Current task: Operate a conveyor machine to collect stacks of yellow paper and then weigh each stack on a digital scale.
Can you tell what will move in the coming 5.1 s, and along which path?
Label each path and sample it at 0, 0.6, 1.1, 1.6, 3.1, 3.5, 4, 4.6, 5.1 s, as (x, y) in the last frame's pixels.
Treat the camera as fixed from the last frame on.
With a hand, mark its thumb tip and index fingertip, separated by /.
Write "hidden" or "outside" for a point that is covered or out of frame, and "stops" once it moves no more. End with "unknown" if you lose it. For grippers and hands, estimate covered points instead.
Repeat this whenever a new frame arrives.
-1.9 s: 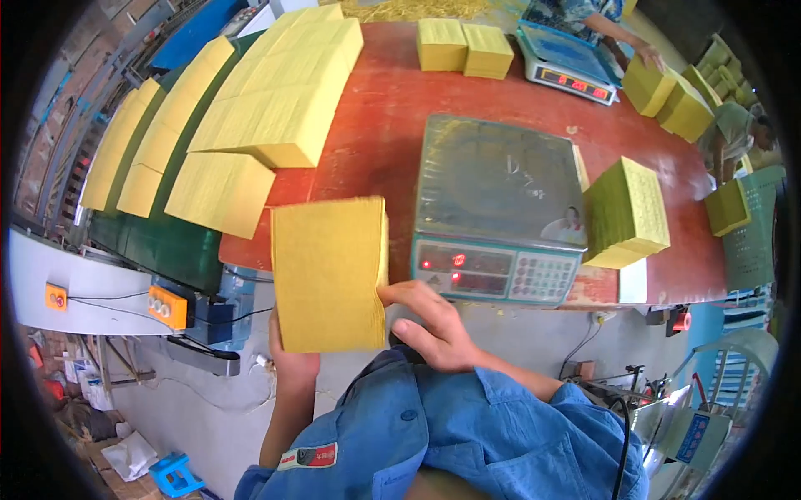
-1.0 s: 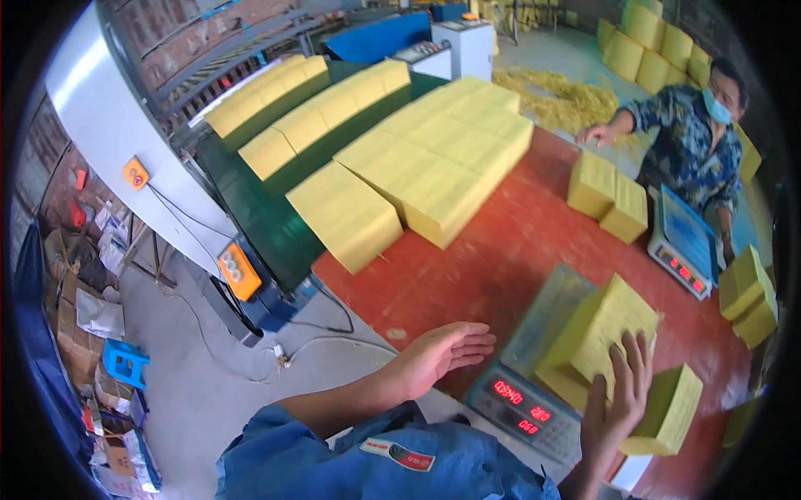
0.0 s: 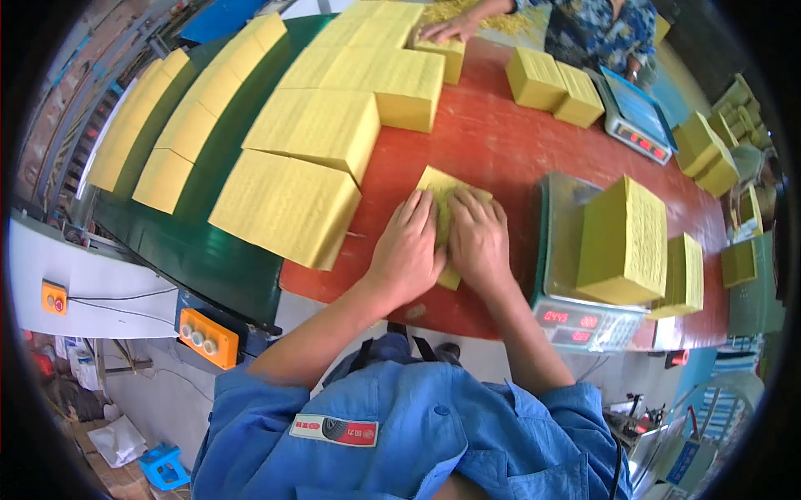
stack of yellow paper: (622, 241) (622, 241) (622, 241) (622, 241) (622, 241) (602, 276) stops
stack of yellow paper: (447, 219) (457, 316) (444, 341) (473, 340) (662, 218) (654, 211) (648, 215) stops
left hand: (438, 245)/(430, 203) (395, 352)/(385, 328) (401, 365)/(410, 328) (413, 356)/(432, 319) (677, 174)/(650, 169) (615, 205)/(612, 191) (571, 232)/(569, 212) (543, 330)/(554, 329) (550, 322)/(559, 323)
right hand: (456, 225)/(455, 200) (473, 283)/(472, 263) (482, 337)/(490, 315) (546, 347)/(527, 314) (669, 229)/(649, 223) (670, 245)/(651, 221) (668, 302)/(653, 275) (630, 367)/(625, 352) (626, 363)/(623, 350)

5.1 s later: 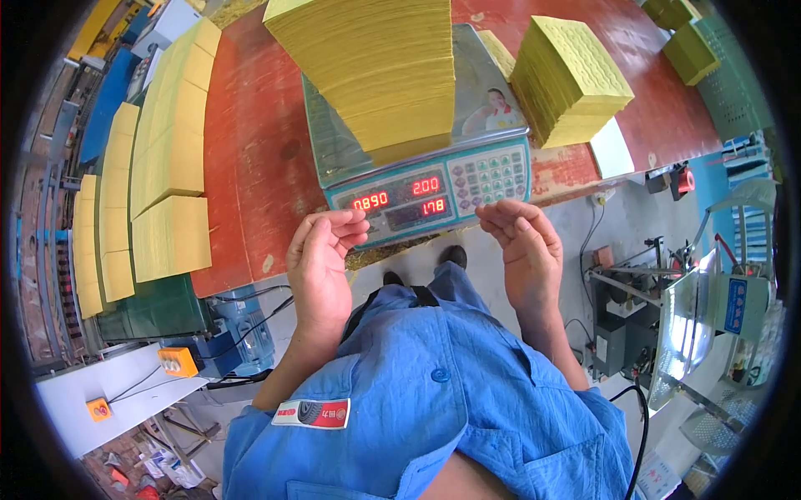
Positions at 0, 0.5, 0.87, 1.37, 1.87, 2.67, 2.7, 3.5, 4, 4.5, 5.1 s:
thin bunch of yellow paper sheets: (582, 57) (582, 57) (582, 57) (594, 57) (597, 54) outside outside outside stops
left hand: (319, 220)/(346, 215) (199, 90)/(231, 49) (538, 79)/(554, 50) (589, 101)/(590, 89) (591, 96)/(598, 90) outside outside outside/(290, 11) (232, 29)/(246, 56) (249, 26)/(271, 47) (193, 70)/(218, 79)
right hand: (520, 221)/(503, 204) (515, 170)/(495, 160) (527, 164)/(507, 162) (565, 190)/(550, 184) (602, 165)/(583, 158) (577, 12)/outside outside outside outside outside (551, 75)/(534, 45)

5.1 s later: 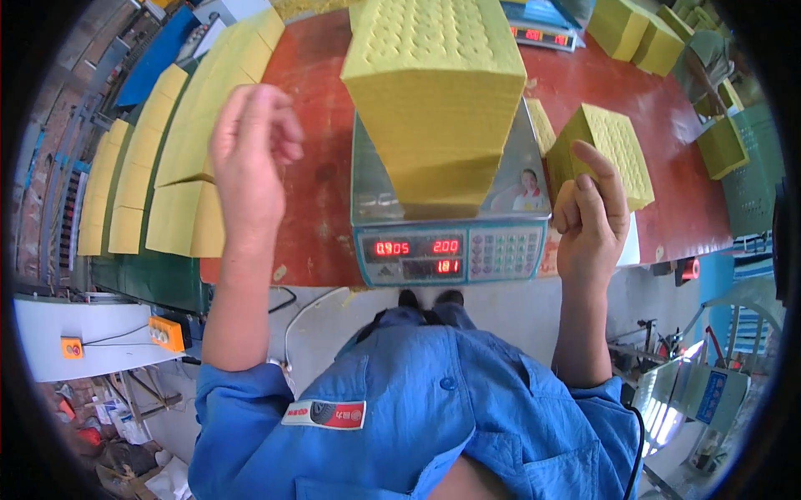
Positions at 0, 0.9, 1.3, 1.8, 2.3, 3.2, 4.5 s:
stack of yellow paper: (441, 185) (441, 185) (436, 192) (428, 228) (451, 206) hidden (728, 216)
stack of yellow paper: (434, 94) (434, 94) (434, 102) (434, 117) (440, 132) (626, 261) (751, 190)
thin bunch of yellow paper sheets: (432, 34) (432, 34) (436, 43) (443, 80) (445, 95) (698, 256) (766, 191)
left hand: (264, 90)/(285, 105) (279, 57)/(307, 66) (419, 26)/(423, 34) (403, 34)/(367, 2) (430, 117)/(466, 63) (665, 348)/(688, 239) (716, 209)/(729, 188)
right hand: (581, 177)/(574, 145) (516, 136)/(508, 118) (491, 89)/(466, 91) (499, 237)/(494, 220) (471, 234)/(453, 231) (593, 285)/(573, 256) (668, 252)/(674, 236)

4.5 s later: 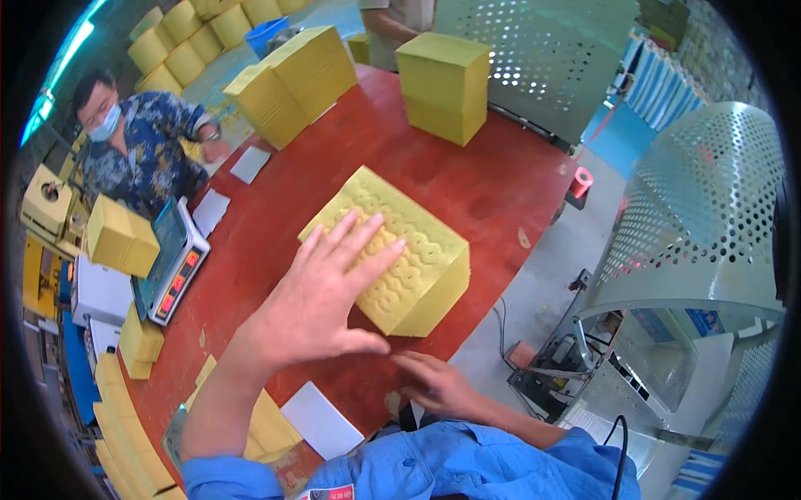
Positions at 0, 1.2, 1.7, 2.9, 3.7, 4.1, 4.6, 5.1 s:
stack of yellow paper: (432, 304) (431, 146) (425, 152) stops
stack of yellow paper: (390, 254) (413, 98) (420, 101) stops
thin bunch of yellow paper sheets: (382, 247) (410, 73) (418, 73) hidden hidden hidden hidden hidden
stack of yellow paper: outside outside outside outside outside (189, 492) outside outside
left hand: (392, 325)/(404, 242) (412, 135)/(428, 82) (446, 240)/(440, 199) outside outside (178, 495)/(164, 488) outside/(176, 495) outside
right hand: (418, 377)/(412, 355) (424, 202)/(424, 169) (423, 268)/(436, 241) outside outside outside outside outside

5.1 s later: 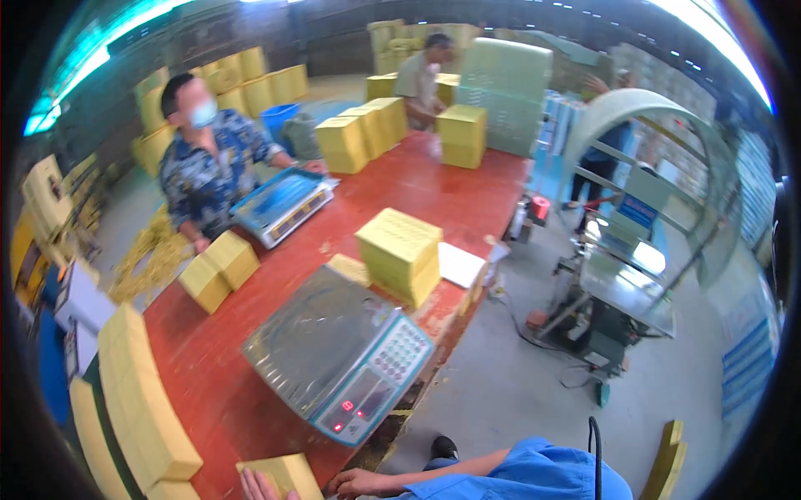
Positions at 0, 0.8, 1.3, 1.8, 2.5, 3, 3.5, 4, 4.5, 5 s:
stack of yellow paper: (282, 480) (282, 491) outside (301, 341) (290, 328) (305, 336) (306, 337) (306, 334) (311, 333) (323, 334)
left hand: (290, 496)/(254, 474) (293, 495)/(254, 471) outside (260, 376)/(282, 339) (224, 362)/(220, 344) (278, 301)/(278, 286) (275, 302)/(271, 284) (273, 301)/(270, 283) (277, 302)/(272, 282) (296, 304)/(281, 281)
right hand: (338, 494)/(330, 494) outside outside (337, 344)/(316, 320) (276, 349)/(274, 339) (288, 338)/(289, 329) (289, 343)/(291, 336) (289, 341)/(286, 333) (296, 339)/(291, 331) (309, 338)/(295, 324)

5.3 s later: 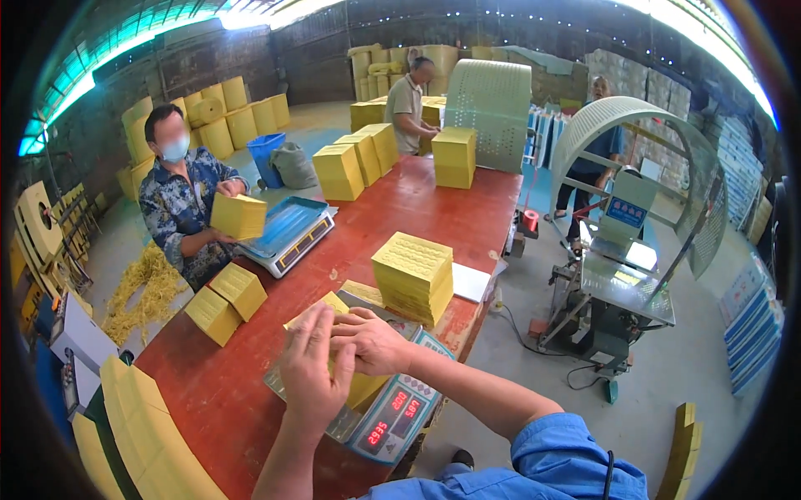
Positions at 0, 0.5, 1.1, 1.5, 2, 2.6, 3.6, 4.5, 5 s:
stack of yellow paper: (344, 354) (333, 352) (333, 359) (334, 349) (334, 336) (343, 347) stops
stack of yellow paper: (190, 488) (190, 488) (190, 488) (190, 488) (190, 488) (191, 493) (315, 478) outside outside
left hand: (351, 346)/(324, 306) (342, 354)/(317, 323) (370, 364)/(352, 316) (389, 357)/(373, 321) (377, 395)/(355, 384) outside outside/(278, 482) outside outside
right hand: (339, 362)/(328, 348) (357, 361)/(345, 335) (492, 430)/(476, 417) (443, 383)/(422, 368) (346, 404)/(323, 383) (186, 490)/(171, 478) (291, 469)/(293, 452) outside/(340, 486) outside

